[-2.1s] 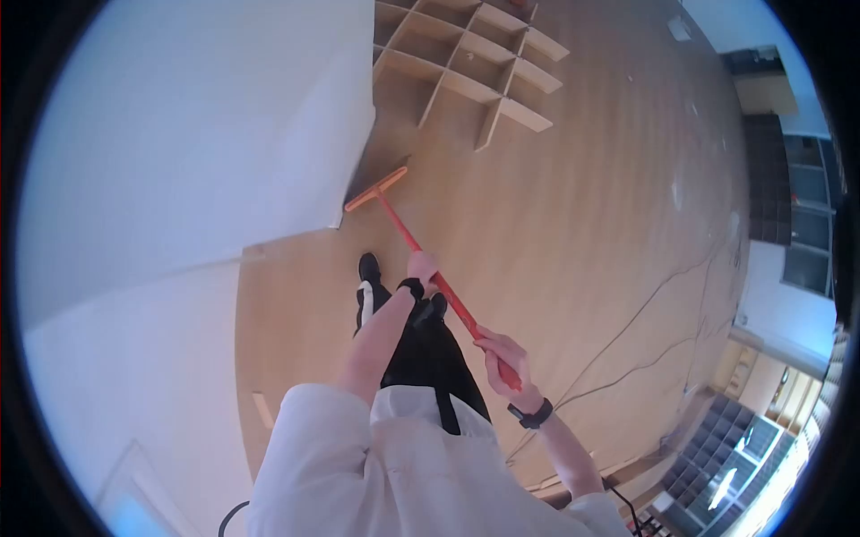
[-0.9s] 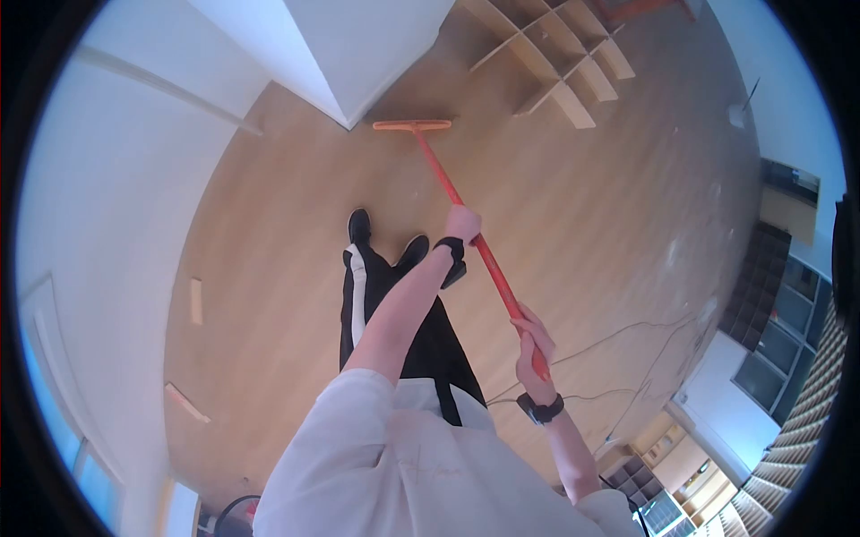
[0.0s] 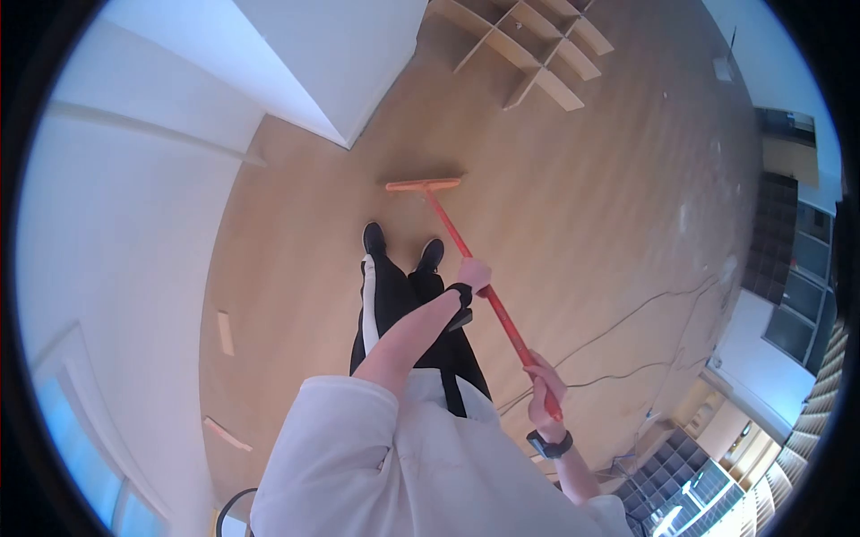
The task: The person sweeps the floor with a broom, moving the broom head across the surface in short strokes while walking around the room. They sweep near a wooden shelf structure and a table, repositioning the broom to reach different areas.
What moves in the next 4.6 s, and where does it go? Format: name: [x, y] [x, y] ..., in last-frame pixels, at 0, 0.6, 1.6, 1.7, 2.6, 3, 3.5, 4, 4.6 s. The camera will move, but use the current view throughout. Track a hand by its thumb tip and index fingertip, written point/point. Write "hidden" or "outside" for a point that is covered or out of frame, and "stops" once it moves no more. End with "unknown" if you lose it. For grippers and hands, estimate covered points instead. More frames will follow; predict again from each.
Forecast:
broom with red handle: [464, 251] [469, 267] [423, 274] [430, 281] [523, 305] [528, 324] [519, 305] [521, 300] [511, 281]
left hand: [482, 282]/[478, 288] [480, 282]/[475, 290] [434, 260]/[432, 270] [435, 264]/[434, 274] [526, 294]/[517, 292] [535, 302]/[521, 301] [525, 298]/[512, 292] [516, 295]/[514, 300] [506, 278]/[501, 284]
right hand: [538, 376]/[527, 370] [519, 397]/[516, 395] [507, 385]/[505, 375] [512, 386]/[509, 378] [609, 385]/[607, 382] [604, 419]/[607, 414] [562, 405]/[562, 398] [580, 415]/[582, 405] [576, 410]/[576, 400]

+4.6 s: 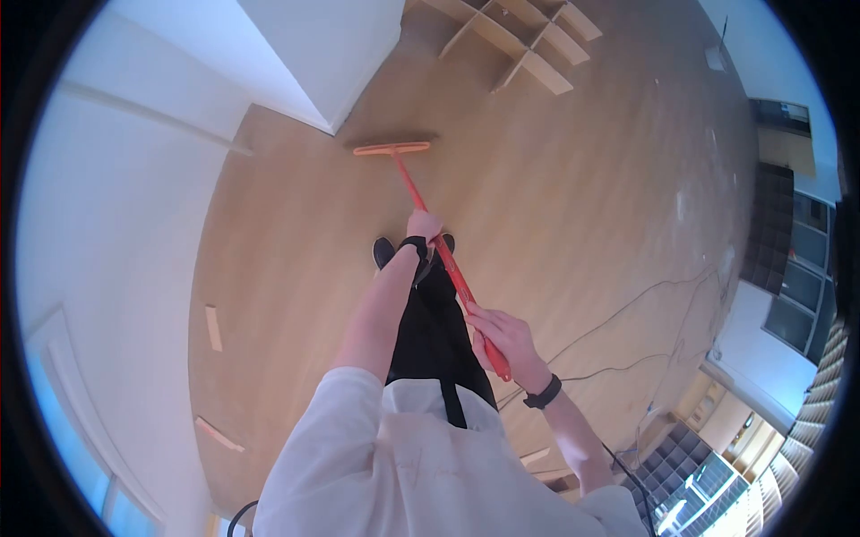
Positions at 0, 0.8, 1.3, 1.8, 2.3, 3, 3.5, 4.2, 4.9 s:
broom with red handle: [423, 211] [428, 227] [437, 231] [470, 214] [455, 236] [504, 287] [578, 258] [670, 250] [707, 186]
left hand: [438, 221]/[433, 227] [443, 239]/[443, 244] [450, 239]/[451, 244] [473, 220]/[470, 225] [449, 235]/[447, 238] [481, 272]/[481, 277] [577, 263]/[572, 268] [668, 257]/[665, 259] [731, 191]/[728, 189]
right hand: [483, 337]/[477, 321] [520, 343]/[511, 338] [529, 324]/[522, 317] [518, 353]/[526, 344] [484, 360]/[492, 352] [513, 371]/[505, 351] [638, 299]/[629, 286] [649, 260]/[643, 256] [692, 179]/[681, 186]

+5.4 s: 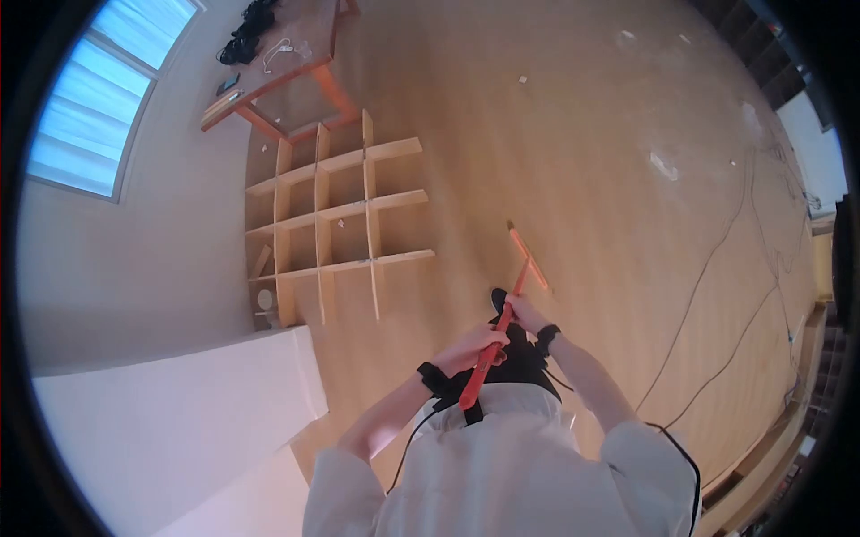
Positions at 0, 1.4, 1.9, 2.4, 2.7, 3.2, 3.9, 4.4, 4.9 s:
broom with red handle: [507, 314] [528, 221] [480, 230] [420, 299] [405, 311] [394, 310] [452, 289] [487, 275] [461, 298]
left hand: [506, 341]/[504, 342] [529, 235]/[530, 232] [487, 223]/[505, 232] [424, 285]/[432, 287] [417, 302]/[417, 304] [407, 304]/[409, 306] [456, 287]/[460, 291] [486, 273]/[490, 275] [459, 291]/[462, 292]
right hand: [506, 299]/[508, 304] [526, 225]/[521, 225] [480, 243]/[480, 242] [418, 289]/[420, 296] [397, 322]/[396, 317] [395, 311]/[392, 312] [470, 274]/[471, 279] [513, 263]/[515, 267] [488, 289]/[484, 293]

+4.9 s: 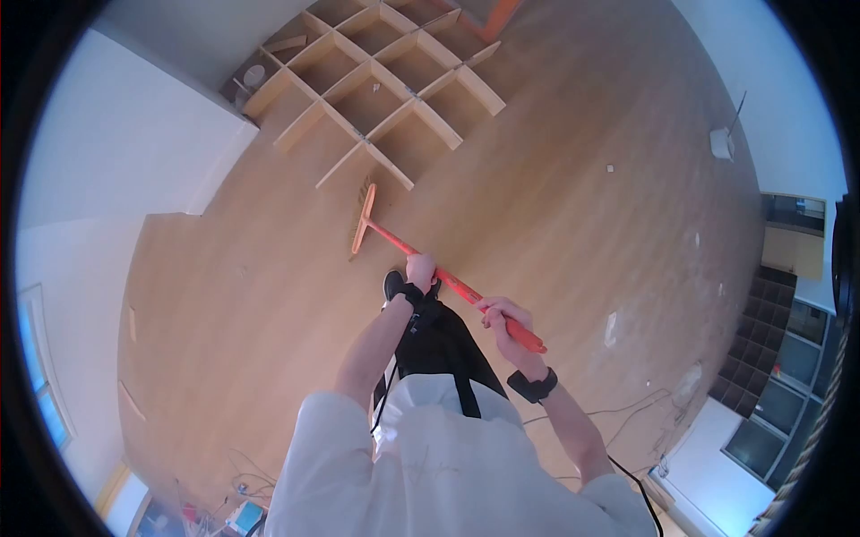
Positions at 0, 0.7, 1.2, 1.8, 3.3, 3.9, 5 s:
broom with red handle: [438, 274] [443, 274] [415, 274] [441, 277] [507, 286] [507, 287] [483, 291]
left hand: [428, 256]/[429, 260] [441, 270]/[441, 274] [409, 267]/[408, 274] [437, 266]/[435, 271] [471, 273]/[471, 278] [483, 276]/[483, 279] [456, 274]/[456, 277]
right hand: [491, 311]/[485, 310] [485, 301]/[479, 304] [479, 311]/[472, 307] [490, 312]/[481, 311] [584, 316]/[578, 315] [567, 323]/[563, 320] [555, 319]/[549, 319]

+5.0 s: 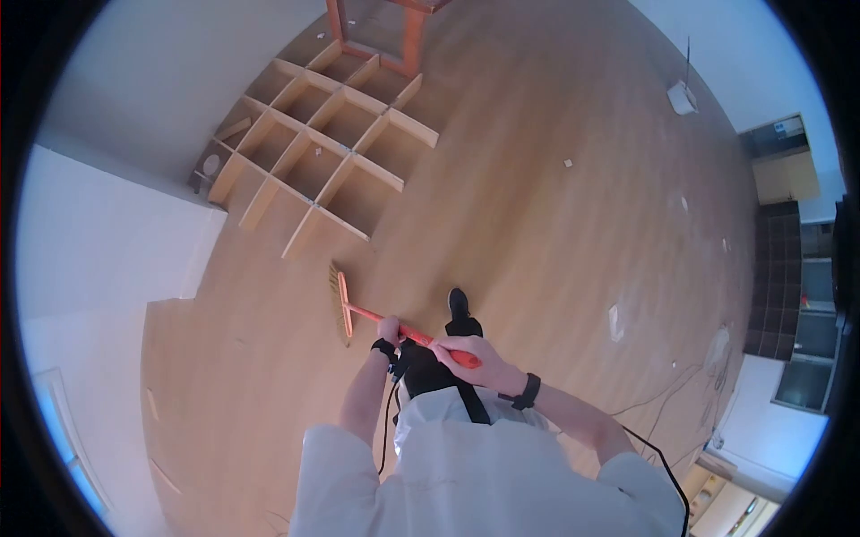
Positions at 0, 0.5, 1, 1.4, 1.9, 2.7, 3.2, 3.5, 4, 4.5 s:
broom with red handle: [403, 330] [476, 288] [448, 300] [458, 301] [417, 309] [440, 278] [480, 240] [462, 275] [474, 264] [459, 266]
left hand: [397, 316]/[398, 319] [456, 282]/[457, 285] [433, 300]/[433, 303] [459, 297]/[455, 298] [417, 298]/[419, 303] [430, 282]/[433, 283] [462, 245]/[468, 246] [455, 274]/[455, 276] [472, 259]/[473, 261] [450, 261]/[456, 263]
right hand: [442, 351]/[440, 351] [536, 297]/[533, 299] [506, 299]/[501, 300] [501, 310]/[497, 311] [459, 321]/[453, 318] [487, 268]/[482, 267] [537, 219]/[531, 222] [516, 255]/[511, 258] [521, 256]/[516, 257] [509, 254]/[503, 257]

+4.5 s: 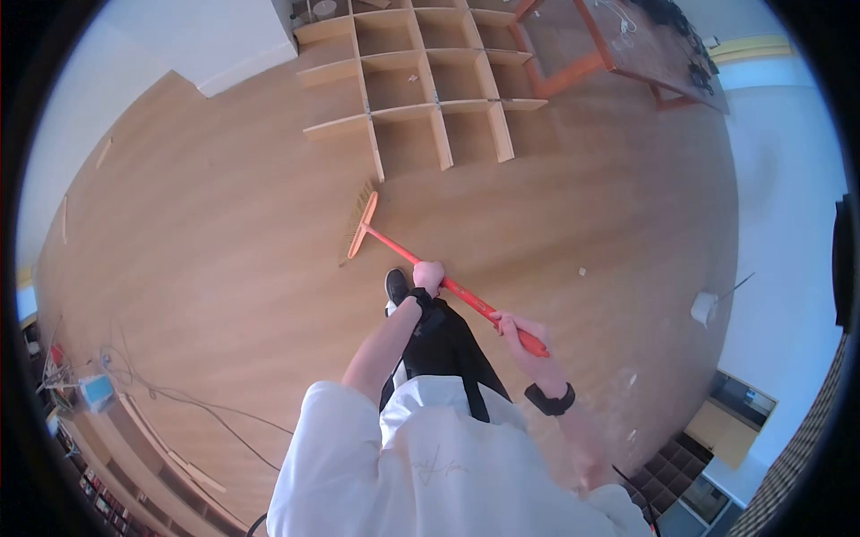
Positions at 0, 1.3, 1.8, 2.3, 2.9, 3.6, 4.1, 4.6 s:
broom with red handle: [447, 283] [456, 288] [429, 301] [433, 297] [525, 261] [514, 257] [548, 245] [526, 254]
left hand: [439, 268]/[442, 274] [460, 301]/[460, 300] [424, 284]/[424, 289] [415, 277]/[415, 282] [494, 250]/[494, 254] [482, 249]/[482, 252] [513, 238]/[512, 240] [489, 246]/[490, 249]
right hand: [510, 322]/[501, 319] [522, 345]/[512, 343] [496, 352]/[488, 345] [497, 334]/[491, 325] [597, 291]/[590, 286] [590, 280]/[583, 275] [624, 267]/[619, 264] [601, 278]/[595, 272]

